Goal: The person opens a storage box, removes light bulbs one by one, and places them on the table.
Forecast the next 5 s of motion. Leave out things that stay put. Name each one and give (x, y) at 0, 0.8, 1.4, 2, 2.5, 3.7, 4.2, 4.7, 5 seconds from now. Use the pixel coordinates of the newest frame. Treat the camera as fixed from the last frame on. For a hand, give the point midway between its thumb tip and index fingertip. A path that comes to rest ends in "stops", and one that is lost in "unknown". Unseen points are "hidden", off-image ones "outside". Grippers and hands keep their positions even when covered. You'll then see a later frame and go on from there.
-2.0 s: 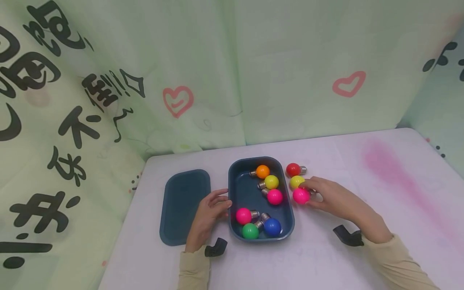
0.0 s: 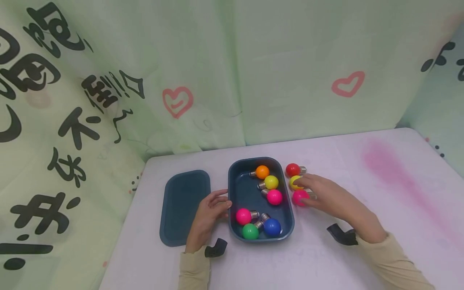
pink light bulb: (246, 216) (246, 216) (246, 216) (246, 216) (244, 216) (252, 207) (263, 204) (275, 204) (284, 204)
right hand: (300, 194) (277, 197) (260, 201) (250, 207) (247, 212) (254, 207) (267, 207) (279, 206) (288, 207)

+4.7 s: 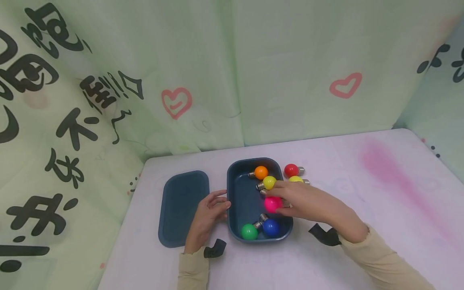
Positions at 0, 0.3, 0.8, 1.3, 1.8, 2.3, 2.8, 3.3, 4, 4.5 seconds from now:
pink light bulb: (274, 204) (283, 205) (293, 203) (304, 207) (304, 211) stops
right hand: (278, 206) (287, 207) (295, 207) (306, 210) (305, 214) (306, 217) (307, 214) (304, 211) (284, 214) (268, 223)

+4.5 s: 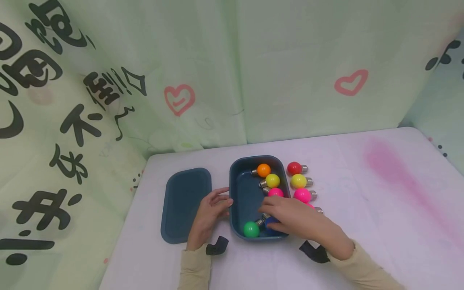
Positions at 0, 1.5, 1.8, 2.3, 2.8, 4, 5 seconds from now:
green light bulb: (252, 229) (250, 226) (252, 222) (265, 215) (280, 211) (311, 221) (311, 229)
right hand: (270, 221) (255, 227) (258, 223) (271, 219) (287, 215) (312, 226) (312, 229)

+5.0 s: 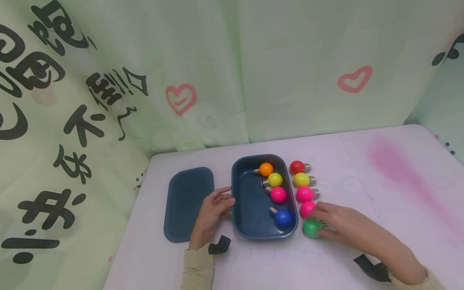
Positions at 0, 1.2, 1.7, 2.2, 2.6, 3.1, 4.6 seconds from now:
blue light bulb: (282, 217) (282, 217) hidden hidden hidden hidden (297, 190)
right hand: (315, 229) (281, 215) (279, 217) (279, 219) (279, 217) (280, 217) (299, 194)

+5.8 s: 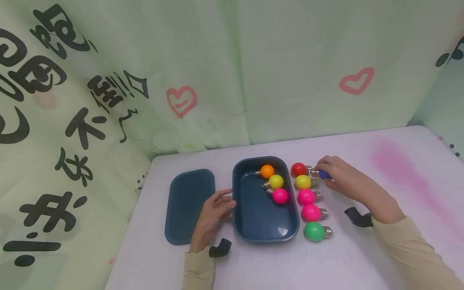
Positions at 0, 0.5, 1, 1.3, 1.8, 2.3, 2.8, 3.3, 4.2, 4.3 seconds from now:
right hand: (323, 178) (325, 179) (325, 178) (324, 177) (310, 180) (292, 186) (281, 194) (278, 198) stops

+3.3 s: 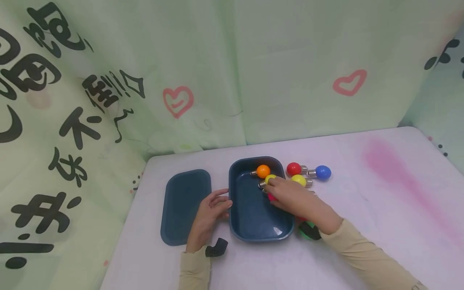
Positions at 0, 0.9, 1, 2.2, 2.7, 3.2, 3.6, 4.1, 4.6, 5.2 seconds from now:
pink light bulb: (272, 196) (270, 199) (270, 198) (300, 183) (315, 184) (324, 187) stops
right hand: (274, 198) (275, 200) (275, 200) (305, 191) (318, 191) (326, 192) (326, 194) (326, 194) (320, 190) (299, 186)

